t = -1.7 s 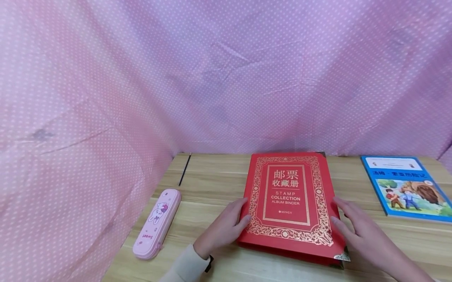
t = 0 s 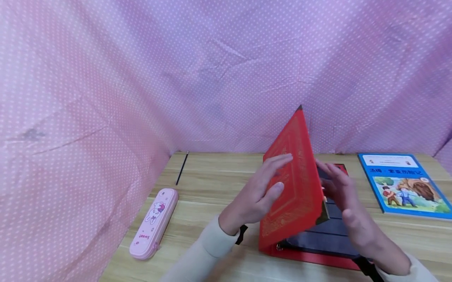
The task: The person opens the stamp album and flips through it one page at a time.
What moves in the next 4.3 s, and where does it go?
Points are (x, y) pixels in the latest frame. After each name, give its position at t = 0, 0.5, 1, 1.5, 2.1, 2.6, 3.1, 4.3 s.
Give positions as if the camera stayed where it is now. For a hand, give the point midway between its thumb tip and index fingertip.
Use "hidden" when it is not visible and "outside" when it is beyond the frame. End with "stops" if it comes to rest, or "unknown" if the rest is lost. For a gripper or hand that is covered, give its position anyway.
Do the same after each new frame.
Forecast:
red stamp album binder: (300, 200) (296, 202) (273, 203) stops
black album page with grey and orange stamps: (329, 223) (329, 223) (329, 223) (329, 223) (329, 223) (329, 223) (324, 201) (301, 184)
left hand: (290, 174) (272, 175) (203, 176) (180, 194) (202, 220) (207, 227) stops
right hand: (335, 185) (283, 213) (310, 231) (351, 244) (355, 239) (355, 236) (354, 229) (346, 184)

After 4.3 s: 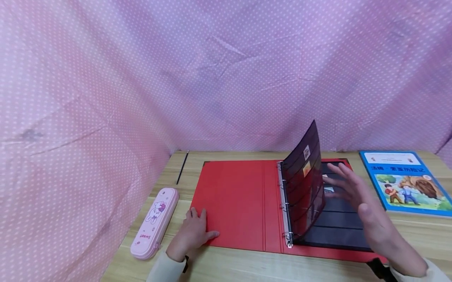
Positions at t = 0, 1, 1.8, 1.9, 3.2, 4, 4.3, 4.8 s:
black album page with grey and orange stamps: (304, 185) (261, 194) (260, 195) (259, 195) (250, 205) stops
black album page with orange and grey-blue stamps: (340, 215) (340, 215) (340, 215) (340, 215) (340, 215) (340, 215) (334, 210) (327, 202)
left hand: (209, 225) (239, 206) (237, 217) (235, 217) (224, 221) stops
right hand: (348, 182) (274, 231) (285, 216) (282, 216) (311, 200) (354, 220) (351, 215) (348, 194)

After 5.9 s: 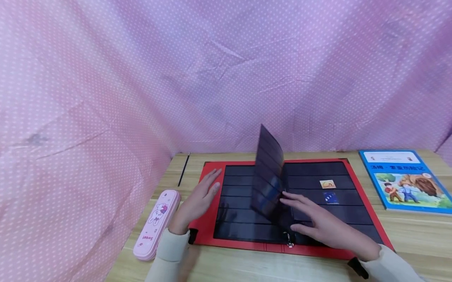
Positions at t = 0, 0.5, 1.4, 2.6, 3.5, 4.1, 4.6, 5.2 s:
black album page with orange and grey-blue stamps: (268, 179) (261, 196) (256, 197) (248, 203) stops
black album page with orange and dark blue stamps: (328, 201) (328, 201) (328, 201) (328, 201) (326, 203) (317, 193) (307, 188) (273, 175)
left hand: (220, 180) (237, 209) (227, 213) (221, 221) (221, 222) unknown
right hand: (285, 214) (278, 222) (278, 206) (330, 213) (356, 214) (349, 188) (347, 179) (287, 214)

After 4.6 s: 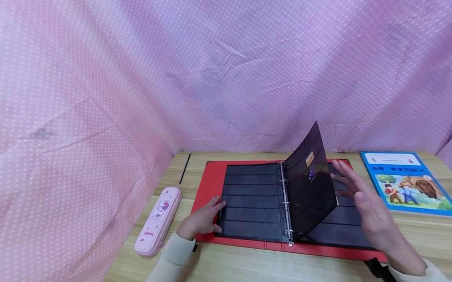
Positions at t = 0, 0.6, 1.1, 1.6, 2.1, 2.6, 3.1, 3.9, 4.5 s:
black album page with orange and dark blue stamps: (309, 186) (275, 174) (262, 196) (262, 196) (258, 196) (258, 196) (252, 200) stops
left hand: (222, 220) (218, 188) (232, 202) (235, 215) (228, 213) (227, 212) (221, 217) stops
right hand: (349, 178) (288, 213) (277, 228) (285, 215) (277, 213) (282, 184) (279, 184) (349, 213) (357, 203)

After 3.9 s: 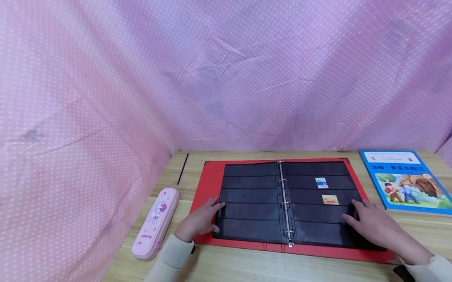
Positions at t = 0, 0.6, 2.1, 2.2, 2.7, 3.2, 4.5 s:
black album page with light blue and orange stamps: (326, 203) (326, 203) (320, 191) (316, 189) (298, 185) (258, 191) (257, 195)
right hand: (349, 213) (357, 203) (355, 178) (354, 176) (319, 185) (283, 223) (278, 201)

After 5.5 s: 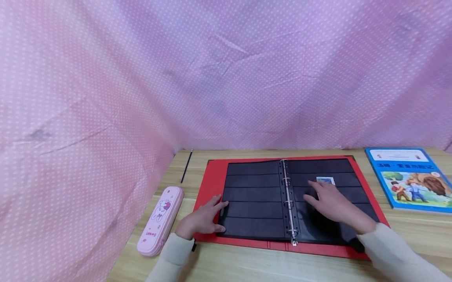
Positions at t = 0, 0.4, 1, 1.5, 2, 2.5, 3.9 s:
black album page with green and yellow stamps: (331, 200) (331, 200) (331, 203) (325, 200) (320, 189) (314, 188) (265, 196)
left hand: (225, 219) (225, 218) (224, 219) (224, 219) (224, 219) (224, 216) (240, 215)
right hand: (307, 191) (357, 219) (357, 210) (353, 190) (357, 181) (346, 181) (287, 214)

